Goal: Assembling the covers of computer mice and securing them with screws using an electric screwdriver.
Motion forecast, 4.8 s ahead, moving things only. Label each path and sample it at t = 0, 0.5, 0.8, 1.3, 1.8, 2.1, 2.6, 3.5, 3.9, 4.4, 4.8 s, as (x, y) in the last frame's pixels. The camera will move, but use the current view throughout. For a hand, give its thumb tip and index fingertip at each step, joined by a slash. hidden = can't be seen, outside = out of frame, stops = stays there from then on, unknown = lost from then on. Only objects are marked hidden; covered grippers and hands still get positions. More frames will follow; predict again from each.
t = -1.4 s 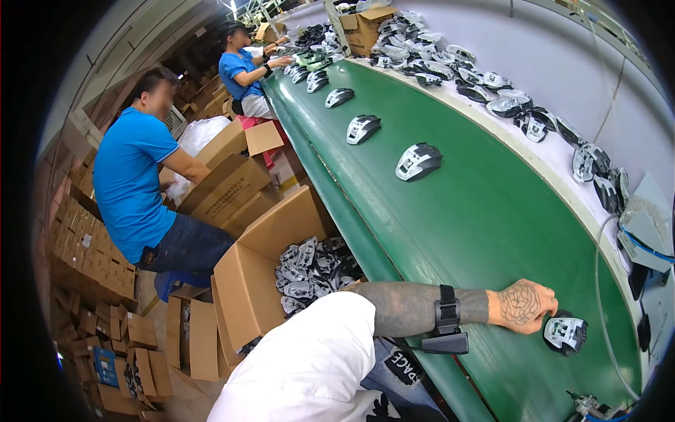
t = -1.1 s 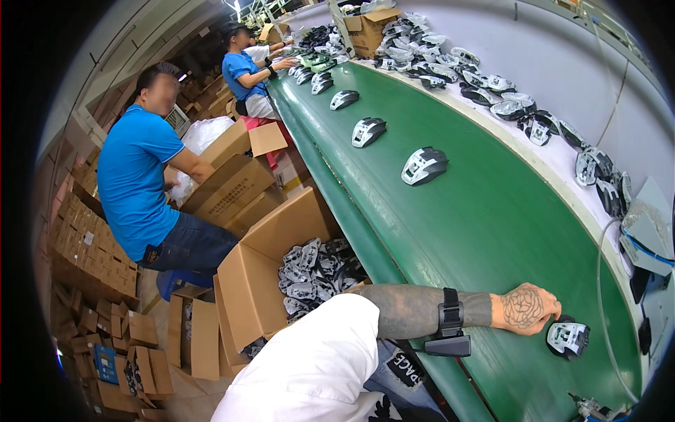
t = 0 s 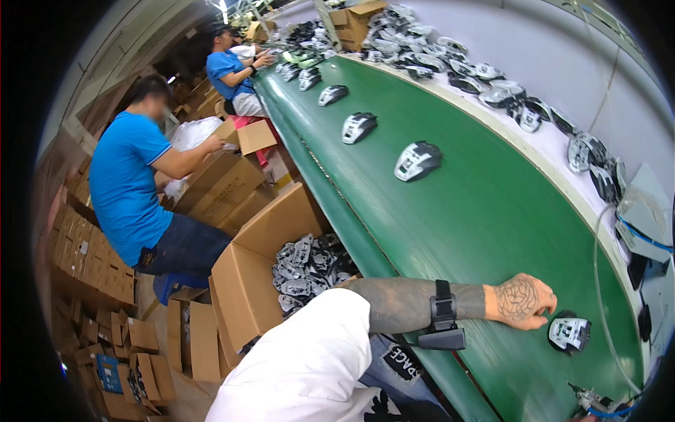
left hand: (541, 322)/(544, 312) (534, 315)/(539, 306) (532, 314)/(537, 309) (532, 311)/(536, 304) (534, 316)/(538, 309) (533, 316)/(538, 310) (530, 312)/(534, 306) (526, 317)/(531, 311) (525, 316)/(531, 310) (528, 317)/(533, 310) (532, 321)/(537, 315)

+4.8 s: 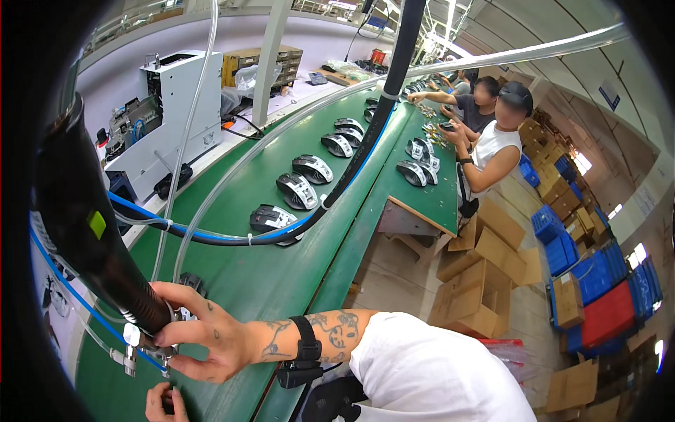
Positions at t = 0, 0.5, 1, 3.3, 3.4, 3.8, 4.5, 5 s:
black electric screwdriver: (90, 232) (88, 233) (89, 231) (191, 348) (193, 353) (113, 241) (204, 270) (234, 234)
left hand: (175, 393)/(169, 386) (173, 392)/(168, 386) (174, 392)/(168, 385) outside outside outside outside outside/(136, 416)
right hand: (180, 355)/(164, 337) (179, 355)/(164, 337) (179, 355)/(163, 336) (168, 342)/(125, 269) (168, 346)/(121, 280) (180, 356)/(143, 330) (201, 284)/(213, 230) (275, 245)/(197, 214)

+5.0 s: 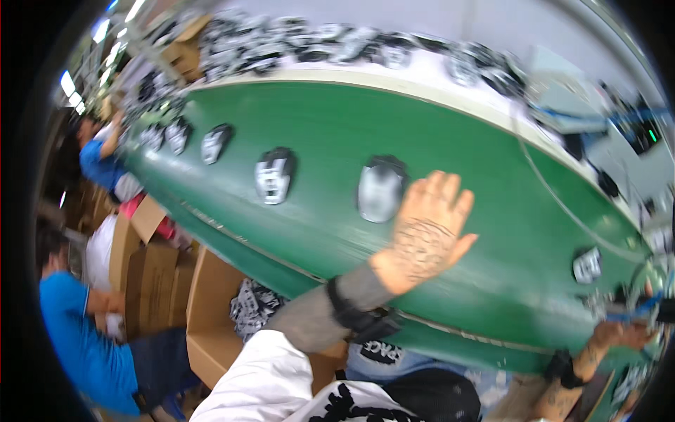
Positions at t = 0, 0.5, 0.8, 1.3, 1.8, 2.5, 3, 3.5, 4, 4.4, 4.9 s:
black electric screwdriver: (649, 309) (642, 299) (638, 294) (631, 285) (662, 254) (651, 292) (655, 290) (656, 290) (652, 285) stops
black and silver mouse: (381, 188) hidden hidden hidden (407, 183) (477, 204) (477, 211) (483, 218) (485, 218) (492, 219) (483, 208)
left hand: (460, 242)/(463, 204) (432, 188)/(409, 162) (427, 184)/(407, 157) (415, 173)/(399, 155) (416, 177)/(409, 151) (480, 211)/(479, 183) (483, 223)/(484, 197) (490, 231)/(493, 202) (483, 237)/(492, 205) (485, 239)/(496, 202) (481, 221)/(488, 189)
right hand: (645, 334)/(654, 281) (550, 166)/(540, 116) (550, 163)/(563, 127) (577, 234)/(607, 232) (659, 312)/(669, 270) (625, 335)/(645, 311) (615, 328)/(648, 314) (613, 335)/(645, 311) (620, 312)/(644, 298) stops

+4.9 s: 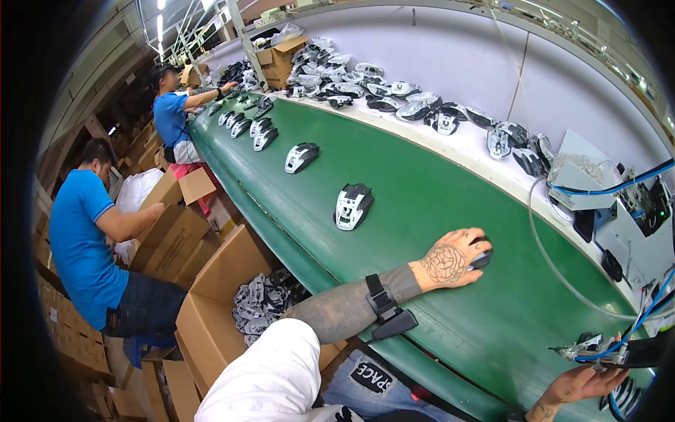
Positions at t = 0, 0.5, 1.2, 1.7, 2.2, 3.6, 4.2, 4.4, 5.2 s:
black and silver mouse: (478, 253) (479, 257) (483, 262) (488, 245) hidden (473, 257) (478, 264) (490, 277) (382, 212)
left hand: (479, 271)/(491, 244) (479, 278)/(491, 251) (481, 285)/(495, 255) (490, 271)/(500, 232) (475, 267)/(489, 234) (461, 273)/(486, 247) (466, 283)/(492, 256) (473, 294)/(497, 268) (379, 222)/(372, 189)
right hand: (597, 369)/(626, 363) (596, 367)/(626, 357) (597, 368)/(627, 359) (594, 369)/(625, 360) (579, 352)/(599, 340) outside outside outside outside

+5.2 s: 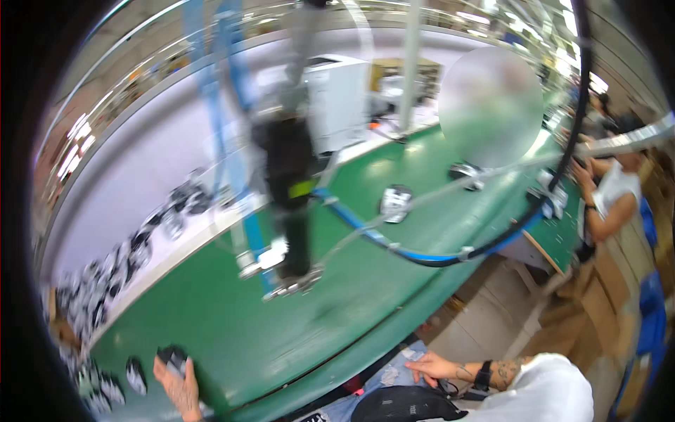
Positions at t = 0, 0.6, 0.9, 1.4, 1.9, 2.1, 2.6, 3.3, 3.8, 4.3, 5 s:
black and silver mouse: (174, 359) (175, 355) (177, 336) (118, 358) (128, 362) (129, 371) (190, 249) (199, 211) stops
black and silver mouse: hidden hidden (179, 347) hidden hidden hidden (186, 260) (193, 228) stops
black and silver mouse: (136, 375) (136, 375) (136, 375) (136, 375) (135, 370) (144, 348) (189, 267) (190, 246) stops
black and silver mouse: (112, 389) (112, 389) (112, 389) (112, 389) (112, 389) (112, 389) (112, 389) (112, 389) (112, 389) (123, 311) (172, 255)
left hand: (180, 366)/(155, 356) (186, 363)/(163, 342) (197, 353)/(172, 333) (124, 366)/(106, 352) (138, 376)/(117, 358) (141, 376)/(119, 359) (198, 280)/(183, 246) (177, 307)/(152, 285) (147, 397)/(129, 396) (136, 315)/(122, 313) (162, 318)/(148, 315)
right hand: (406, 364)/(418, 381) (403, 363)/(414, 379) (423, 355)/(423, 366) (407, 360)/(418, 377) (407, 362)/(418, 379) (405, 362)/(414, 378) (418, 353)/(424, 369) (420, 354)/(422, 367) (423, 344)/(434, 360) (419, 349)/(427, 365) (416, 346)/(433, 358)

